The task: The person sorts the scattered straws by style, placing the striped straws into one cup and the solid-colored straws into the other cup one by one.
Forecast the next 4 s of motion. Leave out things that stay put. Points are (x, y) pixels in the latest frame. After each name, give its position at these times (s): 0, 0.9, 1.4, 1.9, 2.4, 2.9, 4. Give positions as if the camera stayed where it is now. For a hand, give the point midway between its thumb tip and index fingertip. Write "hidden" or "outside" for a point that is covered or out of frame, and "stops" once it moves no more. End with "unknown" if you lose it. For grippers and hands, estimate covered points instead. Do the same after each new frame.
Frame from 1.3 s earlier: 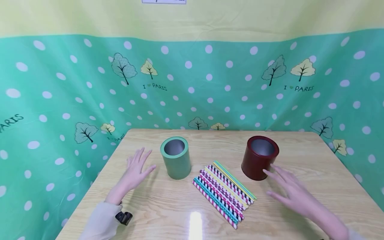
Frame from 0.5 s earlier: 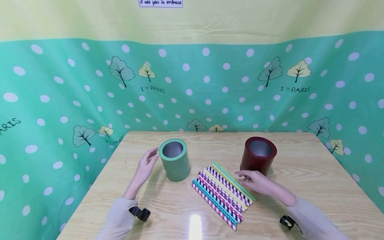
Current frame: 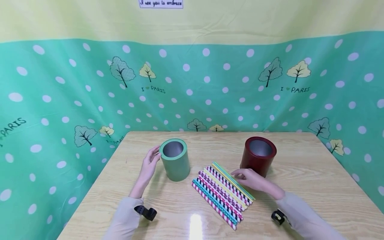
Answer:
solid green straw: (234, 181) (234, 179) (234, 180) (230, 173) (221, 162) (211, 149) (198, 130)
right hand: (232, 180) (229, 180) (229, 178) (226, 172) (218, 162) (209, 150) (195, 133)

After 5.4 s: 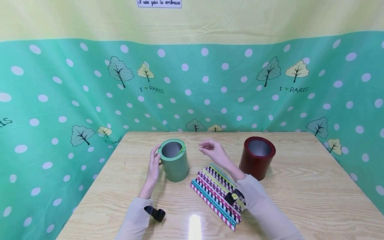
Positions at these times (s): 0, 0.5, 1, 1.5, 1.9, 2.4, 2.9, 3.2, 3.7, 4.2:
solid light blue straw: (229, 181) (229, 181) (229, 181) (229, 181) (229, 181) (228, 180) (227, 180) (226, 180) (224, 176) (221, 173)
right hand: (198, 148) (207, 161) (217, 170) (219, 173) (220, 174) (221, 176) (220, 176) (219, 176) (219, 169) (218, 165)

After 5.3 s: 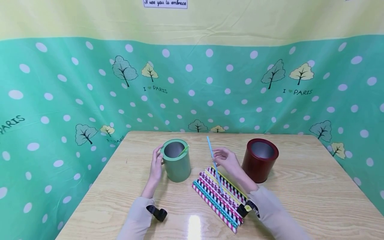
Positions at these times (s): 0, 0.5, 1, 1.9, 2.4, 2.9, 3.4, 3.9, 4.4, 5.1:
solid light blue straw: (215, 164) (210, 160) (206, 154) (203, 137) (196, 134) (185, 149) stops
right hand: (212, 155) (208, 151) (208, 147) (206, 135) (197, 131) (196, 135) (203, 147) (210, 155) (216, 162) (220, 171)

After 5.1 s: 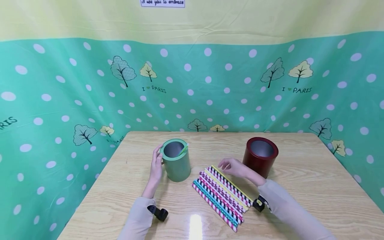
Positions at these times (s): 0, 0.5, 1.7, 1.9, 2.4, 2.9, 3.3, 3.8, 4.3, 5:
solid yellow straw: (232, 183) (232, 183) (234, 183) (234, 183) (234, 182) (232, 178) (227, 175) (220, 171) (213, 166) (208, 156)
right hand: (219, 170) (222, 174) (224, 179) (224, 179) (223, 180) (221, 173) (219, 168) (215, 163) (210, 158) (209, 149)

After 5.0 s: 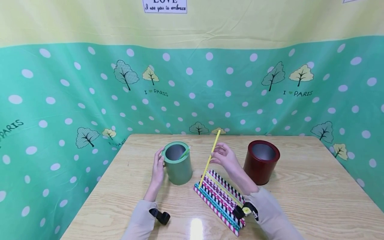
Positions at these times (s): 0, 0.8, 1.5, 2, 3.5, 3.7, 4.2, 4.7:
solid yellow straw: (210, 159) (204, 147) (200, 137) (196, 136) (185, 151) stops
right hand: (211, 151) (207, 140) (205, 134) (197, 132) (208, 156) (210, 159) (212, 170) (215, 180)

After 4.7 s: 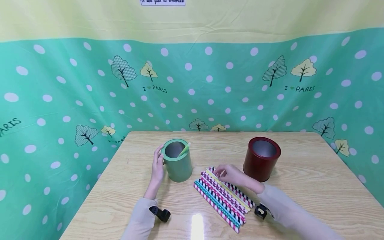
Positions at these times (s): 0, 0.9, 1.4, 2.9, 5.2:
solid white straw: (229, 189) (229, 188) (229, 188) (229, 186) (212, 161)
right hand: (214, 177) (218, 183) (219, 184) (220, 183) (210, 156)

